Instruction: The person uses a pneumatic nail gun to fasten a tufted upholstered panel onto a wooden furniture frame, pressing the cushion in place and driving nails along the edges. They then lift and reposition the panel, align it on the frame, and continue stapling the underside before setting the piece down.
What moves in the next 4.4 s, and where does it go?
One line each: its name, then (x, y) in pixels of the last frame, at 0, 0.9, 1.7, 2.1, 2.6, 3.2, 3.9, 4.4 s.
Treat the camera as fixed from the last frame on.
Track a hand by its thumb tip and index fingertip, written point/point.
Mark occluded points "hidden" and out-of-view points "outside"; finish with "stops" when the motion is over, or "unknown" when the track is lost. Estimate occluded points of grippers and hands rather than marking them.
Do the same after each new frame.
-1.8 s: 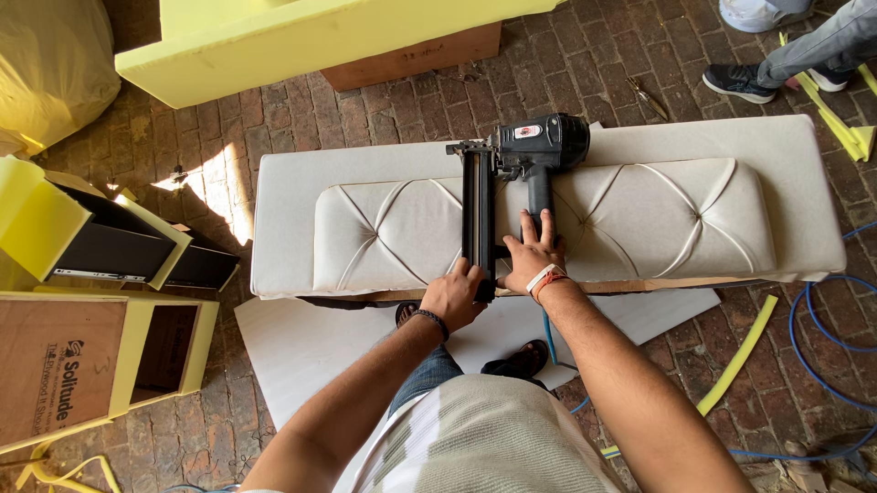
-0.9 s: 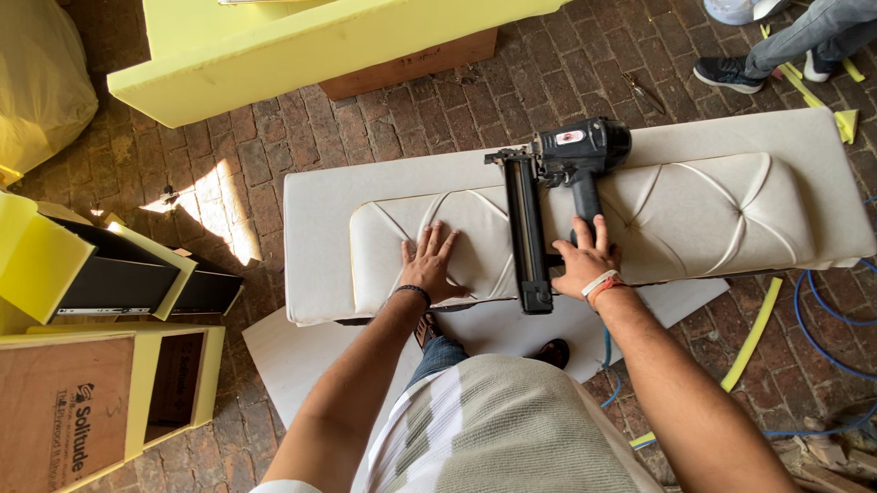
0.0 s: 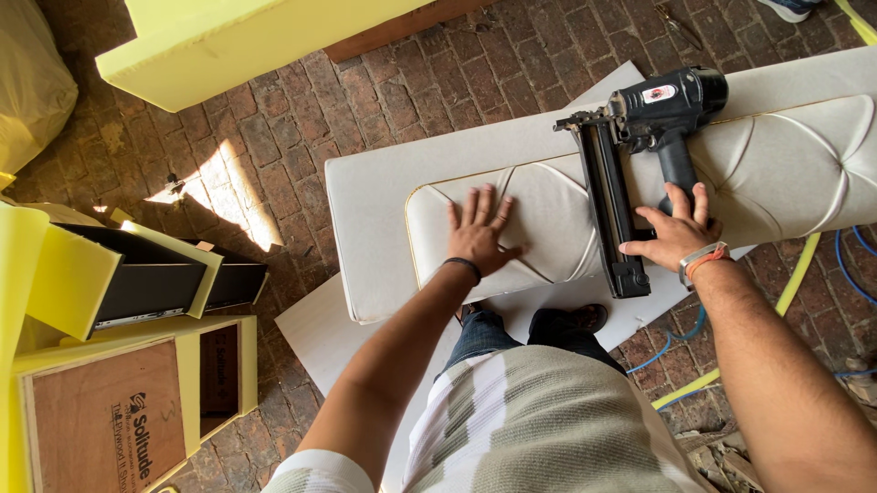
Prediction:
left hand: (525, 254)/(510, 198) (514, 267)/(512, 205) (484, 252)/(493, 253) (492, 250)/(495, 249) (492, 247)/(497, 246) (473, 259)/(472, 255) (484, 254)/(478, 254) (480, 253)/(473, 251)
right hand: (623, 255)/(638, 216) (613, 251)/(630, 214) (603, 237)/(618, 212) (521, 272)/(520, 249) (507, 269)/(512, 261) (495, 247)/(489, 237) (498, 239)/(487, 238) (499, 240)/(497, 215)

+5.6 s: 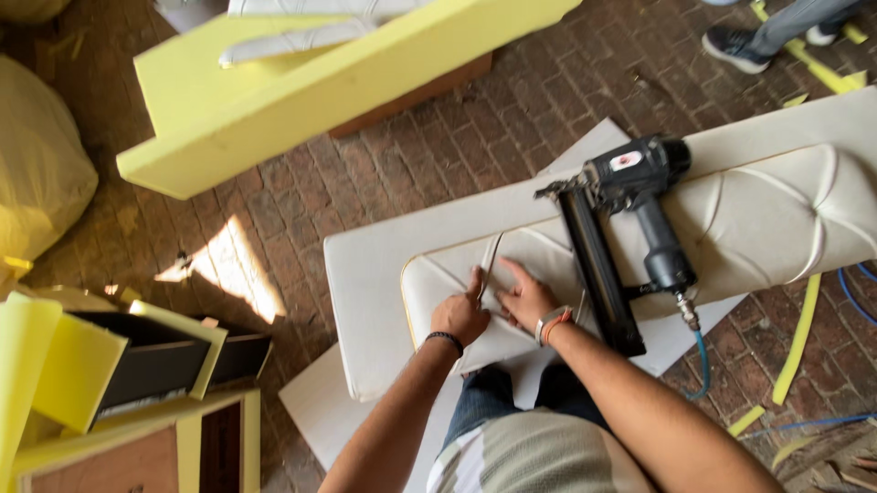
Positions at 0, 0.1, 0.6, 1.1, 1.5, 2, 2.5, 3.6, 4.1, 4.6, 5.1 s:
left hand: (483, 316)/(476, 266) (487, 306)/(476, 261) (465, 294)/(449, 252) (482, 306)/(451, 274) (583, 286)/(559, 255) (583, 313)/(565, 257) (592, 318)/(577, 259) (573, 316)/(560, 259) (571, 316)/(559, 258) (587, 325)/(571, 264) (604, 335)/(591, 271)
right hand: (498, 297)/(498, 261) (503, 301)/(497, 263) (504, 318)/(500, 269) (567, 256)/(582, 221) (573, 287)/(582, 232) (582, 288)/(598, 223) (589, 276)/(616, 215) (568, 234)/(597, 188) (568, 234)/(596, 189) (577, 235)/(606, 188) (597, 239)/(622, 194)

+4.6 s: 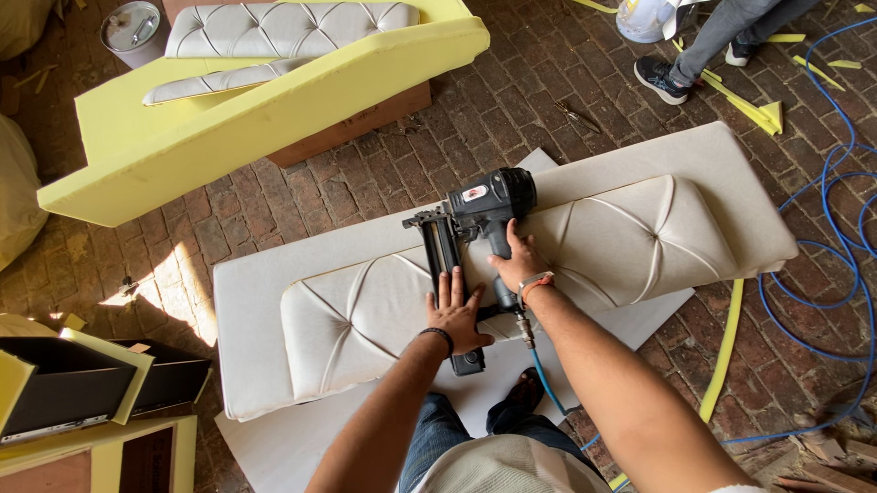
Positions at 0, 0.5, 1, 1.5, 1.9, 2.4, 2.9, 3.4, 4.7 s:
left hand: (492, 344)/(480, 285) (508, 353)/(501, 291) (493, 351)/(485, 289) (475, 334)/(467, 283) (473, 327)/(468, 283) (478, 328)/(474, 284) (479, 324)/(477, 280) (480, 323)/(476, 281) (478, 314)/(475, 277)
right hand: (485, 257)/(512, 213) (507, 261)/(530, 217) (489, 258)/(516, 215) (475, 259)/(501, 215) (474, 258)/(502, 217) (485, 260)/(507, 208) (492, 255)/(500, 202) (490, 255)/(496, 203) (487, 254)/(489, 205)

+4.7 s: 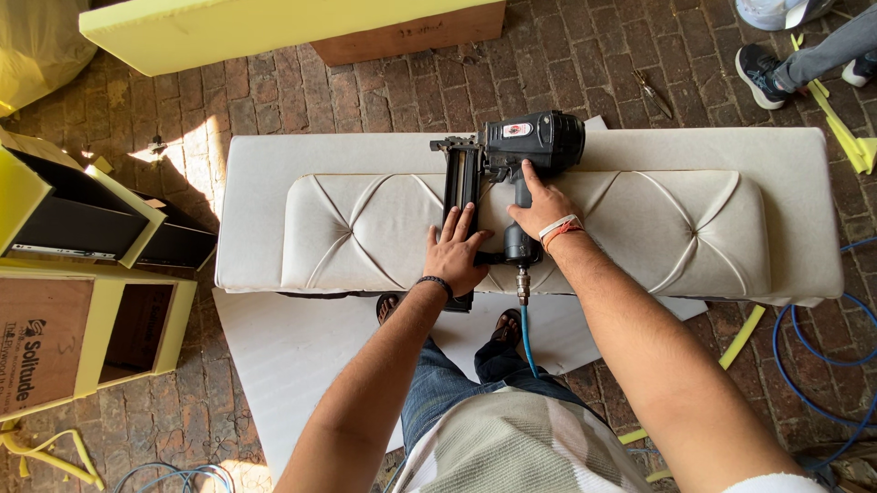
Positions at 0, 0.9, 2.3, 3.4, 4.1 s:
right hand: (510, 211)/(528, 161) (513, 212)/(531, 160) (515, 212)/(557, 162) (511, 210)/(556, 173) (511, 210)/(553, 173)

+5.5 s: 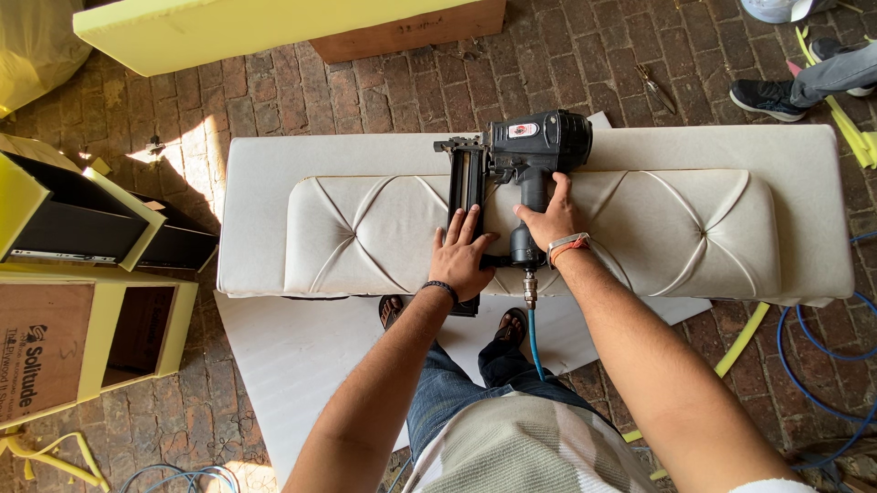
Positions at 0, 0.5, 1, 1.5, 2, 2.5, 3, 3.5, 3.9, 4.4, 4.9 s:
black pneumatic nail gun: (517, 178) (516, 179) (515, 183) (512, 192) (531, 187) (580, 221) (577, 246) (560, 240) (549, 251) (548, 254) (544, 248)
left hand: (488, 271)/(495, 235) (488, 271)/(495, 235) (494, 284)/(486, 237) (478, 309)/(450, 250) (447, 288)/(438, 215) (425, 246)/(454, 178) (448, 256)/(455, 207) (523, 111)/(537, 120) (539, 126)/(536, 148) (530, 131)/(530, 153) (511, 209)/(495, 206)
right hand: (514, 208)/(556, 169) (516, 209)/(545, 186) (517, 214)/(543, 189) (510, 220)/(549, 199) (518, 212)/(559, 198) (597, 239)/(575, 207) (596, 255)/(570, 227) (579, 254)/(550, 223) (562, 265)/(541, 236) (559, 271)/(535, 239) (560, 264)/(537, 239)

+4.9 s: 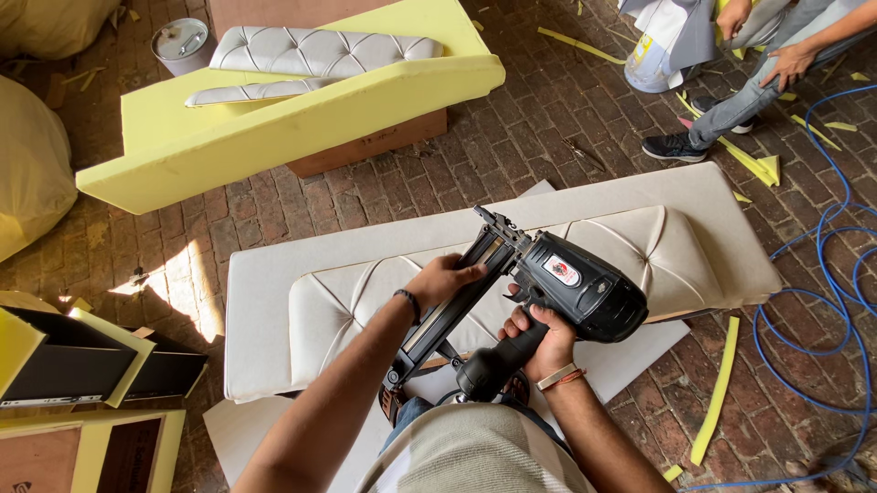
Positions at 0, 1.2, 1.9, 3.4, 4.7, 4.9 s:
black pneumatic nail gun: (521, 297) (506, 283) (503, 292) (505, 297) (489, 281) (488, 279)
left hand: (485, 268)/(471, 269) (462, 270)/(454, 283) (448, 283)/(448, 291) (447, 287)/(445, 296) (447, 326)/(430, 267) (441, 316)/(427, 261)
right hand: (537, 307)/(513, 291) (518, 275)/(508, 281) (515, 286)/(505, 295) (516, 290)/(509, 297) (498, 275)/(483, 291) (500, 285)/(493, 302)

